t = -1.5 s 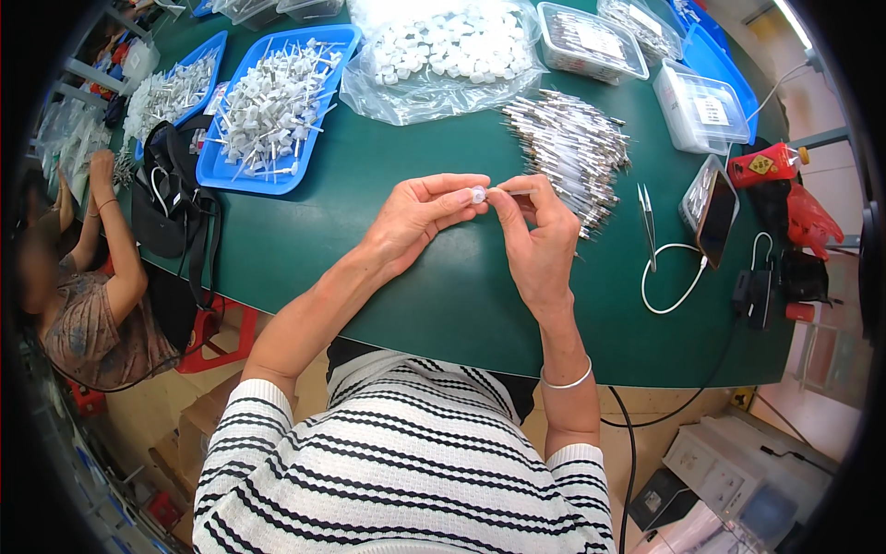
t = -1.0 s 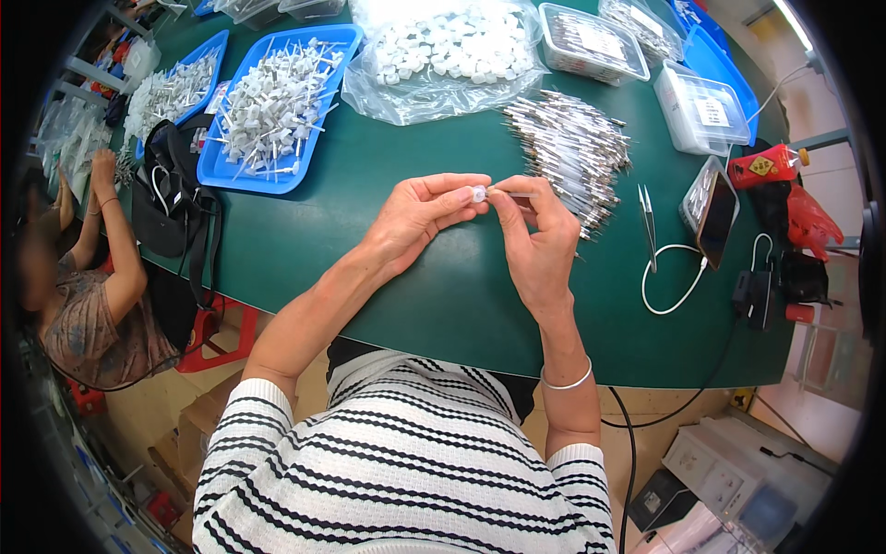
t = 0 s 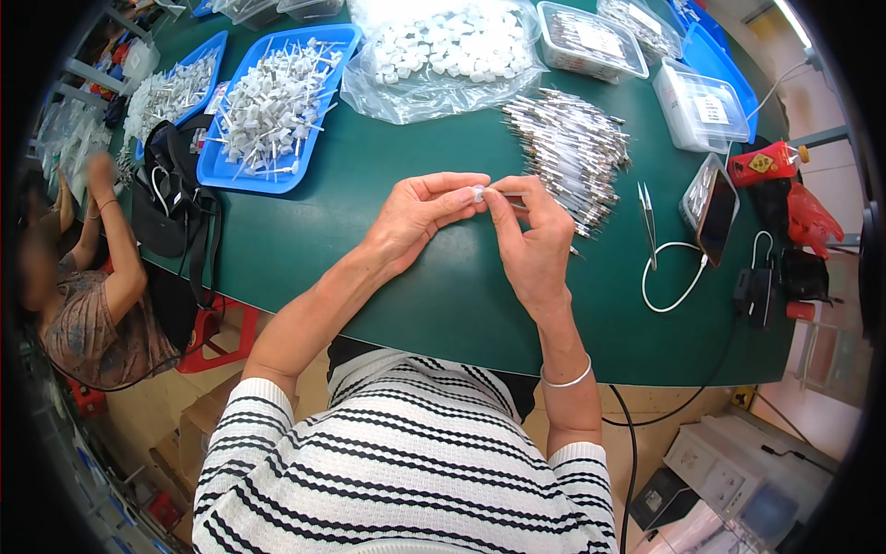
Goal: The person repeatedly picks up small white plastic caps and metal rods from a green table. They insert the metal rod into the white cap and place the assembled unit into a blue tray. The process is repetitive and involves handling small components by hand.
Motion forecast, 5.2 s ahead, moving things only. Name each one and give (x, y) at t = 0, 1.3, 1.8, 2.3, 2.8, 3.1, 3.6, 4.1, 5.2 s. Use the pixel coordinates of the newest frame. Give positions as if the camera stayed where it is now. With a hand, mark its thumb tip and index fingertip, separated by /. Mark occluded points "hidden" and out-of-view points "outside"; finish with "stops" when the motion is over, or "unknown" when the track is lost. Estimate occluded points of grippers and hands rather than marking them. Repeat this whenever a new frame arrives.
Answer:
small white plastic cap: (478, 194) (476, 188) (475, 182) (481, 191) (480, 193) (482, 193) (478, 197) (379, 140) hidden
thin metal rod: (512, 204) (510, 204) (509, 202) (505, 205) hidden hidden hidden (399, 139) hidden
left hand: (469, 192)/(483, 182) (466, 190)/(475, 177) (465, 190)/(471, 171) (469, 200)/(474, 186) (472, 203)/(474, 184) (473, 207)/(471, 171) (468, 183)/(476, 189) (362, 129)/(374, 132) (454, 95)/(449, 86)
right hand: (490, 194)/(498, 191) (490, 202)/(489, 202) (486, 199)/(488, 194) (491, 202)/(481, 206) (486, 202)/(486, 192) (487, 203)/(493, 191) (485, 203)/(495, 200) (556, 219)/(566, 196) (571, 174)/(565, 168)

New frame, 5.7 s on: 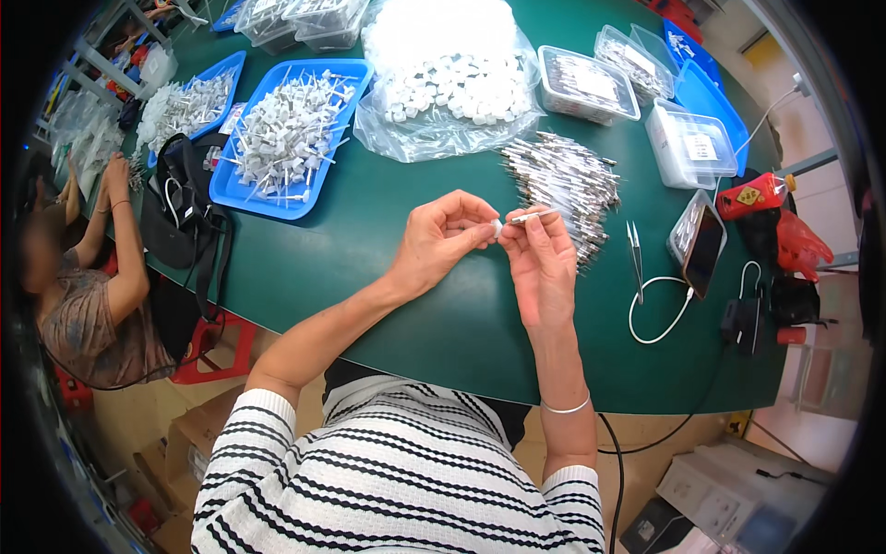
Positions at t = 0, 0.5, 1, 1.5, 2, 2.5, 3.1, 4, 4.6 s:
thin metal rod: (532, 216) (540, 224) (530, 226) (522, 234) (518, 239) (534, 236) (530, 237) (524, 238) (522, 239)
left hand: (489, 228)/(493, 219) (485, 230)/(492, 217) (488, 232)/(492, 224) (480, 221)/(486, 223) stops
right hand: (535, 221)/(532, 216) (536, 222)/(538, 216) (529, 227)/(522, 213) (503, 236)/(508, 218) (499, 240)/(506, 223) (517, 234)/(519, 226) unknown

